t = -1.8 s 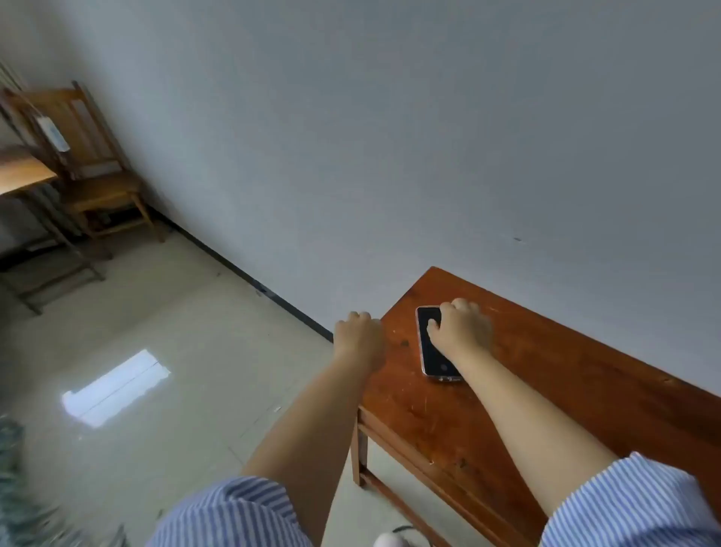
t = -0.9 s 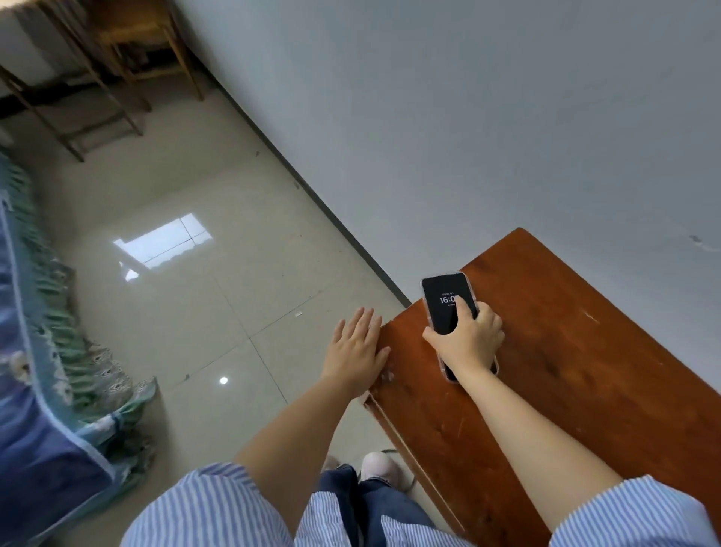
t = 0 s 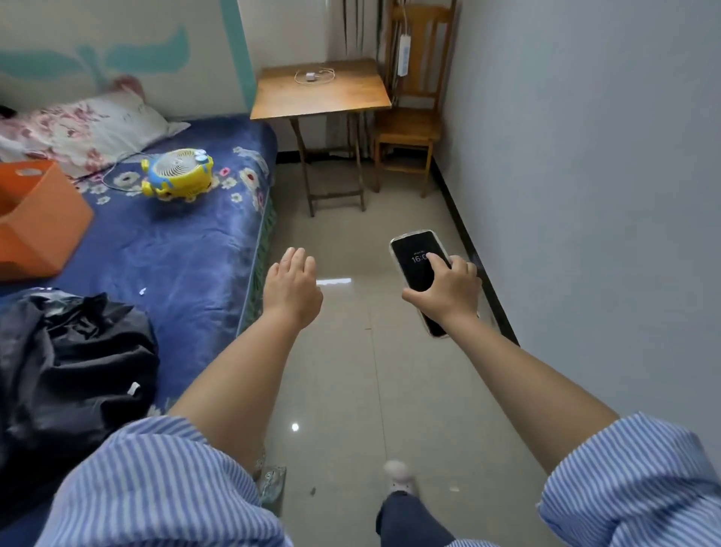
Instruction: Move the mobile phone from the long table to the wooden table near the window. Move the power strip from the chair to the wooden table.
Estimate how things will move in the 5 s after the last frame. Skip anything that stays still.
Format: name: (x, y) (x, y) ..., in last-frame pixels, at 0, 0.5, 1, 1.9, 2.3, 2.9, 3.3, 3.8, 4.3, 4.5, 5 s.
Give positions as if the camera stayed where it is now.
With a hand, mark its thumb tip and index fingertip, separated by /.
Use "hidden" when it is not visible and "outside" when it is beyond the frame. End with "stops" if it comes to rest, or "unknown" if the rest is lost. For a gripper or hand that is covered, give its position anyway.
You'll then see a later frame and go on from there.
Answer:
black smartphone in clear case: (431, 281) (375, 140) (341, 76) (308, 71) (288, 96) (279, 104) (284, 98) stops
left hand: (313, 281)/(307, 252) (300, 144)/(293, 122) (279, 81)/(276, 77) (272, 77)/(270, 77) (266, 104)/(261, 105) (269, 115)/(260, 114) (293, 83)/(289, 77) (355, 42)/(355, 32) (400, 25)/(399, 12) (403, 18)/(403, 7) (407, 20)/(404, 25)
right hand: (406, 289)/(428, 256) (361, 146)/(374, 132) (330, 79)/(343, 67) (300, 72)/(306, 69) (280, 97)/(284, 95) (277, 106)/(277, 101) (307, 78)/(307, 76) (379, 37)/(382, 33) (428, 15)/(430, 10) (431, 8)/(432, 4) (423, 13)/(422, 8)

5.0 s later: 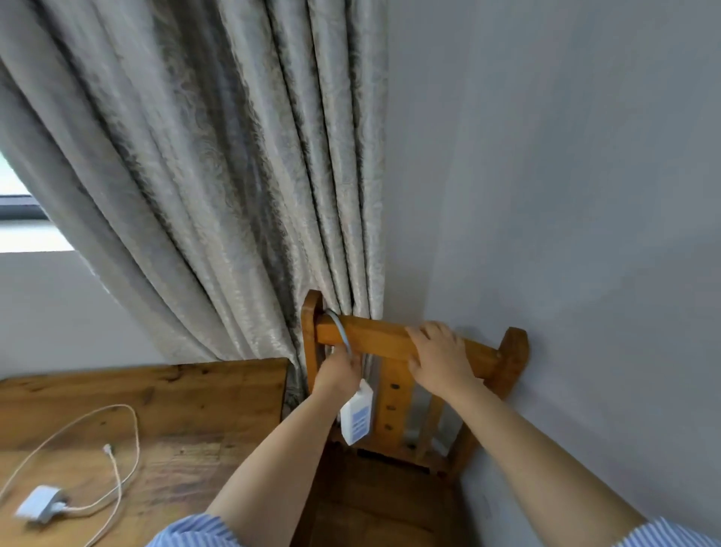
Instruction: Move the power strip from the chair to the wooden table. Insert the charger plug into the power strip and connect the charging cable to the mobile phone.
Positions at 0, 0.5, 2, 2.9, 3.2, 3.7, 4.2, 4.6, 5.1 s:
white power strip: (356, 413) (342, 422) outside outside outside outside (120, 539) stops
left hand: (352, 356)/(346, 355) (329, 321)/(333, 336) outside outside outside outside (120, 545)/(118, 520) outside outside
right hand: (408, 353)/(404, 322) (399, 344)/(377, 310) (226, 529)/(219, 479) outside outside (169, 546)/(178, 541) (222, 453)/(226, 451) (149, 469)/(146, 466) (129, 486)/(133, 480)

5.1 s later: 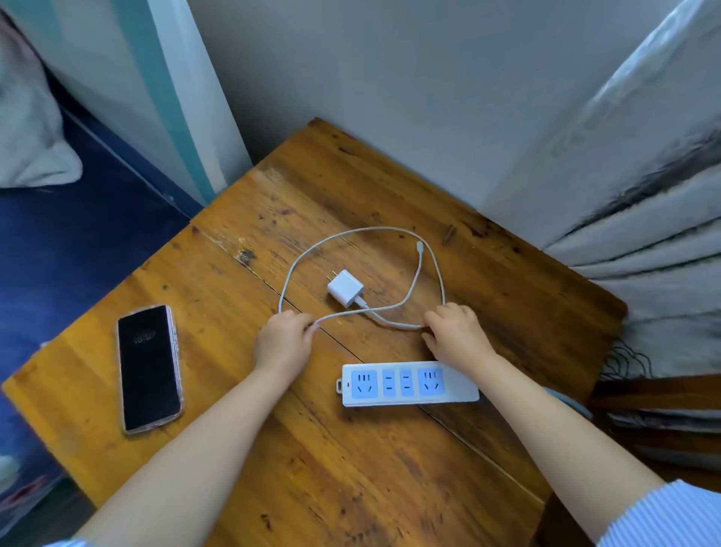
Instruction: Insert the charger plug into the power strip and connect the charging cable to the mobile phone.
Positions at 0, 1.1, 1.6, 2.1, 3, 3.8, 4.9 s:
white power strip: (409, 383) (409, 383) (410, 381) (418, 360) stops
white charger with cable: (346, 288) (428, 319) (476, 375) (442, 370) (421, 357) (426, 357) (441, 361)
left hand: (314, 317)/(311, 315) (308, 318)/(302, 319) (355, 414)/(359, 356) (349, 353)/(355, 336) (323, 356)/(326, 319) (321, 358)/(323, 321) (314, 343)/(309, 307)
right hand: (423, 330)/(423, 324) (424, 336)/(438, 313) (475, 399)/(480, 351) (448, 383)/(450, 359) (432, 364)/(431, 354) (427, 368)/(422, 351) (428, 284)/(434, 277)

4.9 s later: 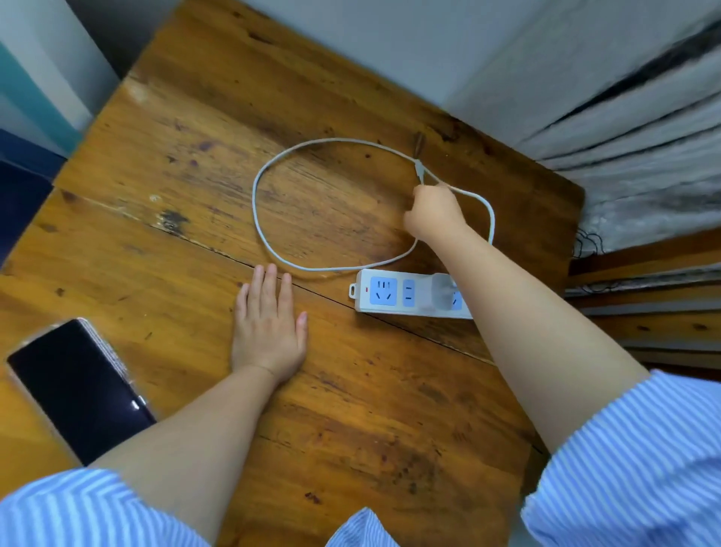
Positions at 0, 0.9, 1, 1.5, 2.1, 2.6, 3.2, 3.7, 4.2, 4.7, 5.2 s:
black smartphone in clear case: (82, 392) (82, 392) (82, 392) (93, 398) outside hidden hidden hidden hidden (39, 447) (95, 378)
white charger with cable: (442, 290) (443, 319) (445, 342) (411, 363) (269, 514) outside outside outside outside (410, 357) (419, 320)
left hand: (301, 308)/(280, 268) (246, 362)/(244, 320) (187, 405)/(196, 356) (71, 447)/(151, 378) outside unknown
right hand: (415, 210)/(415, 200) (326, 316)/(322, 328) (298, 370)/(289, 379) (223, 473)/(206, 447) outside unknown

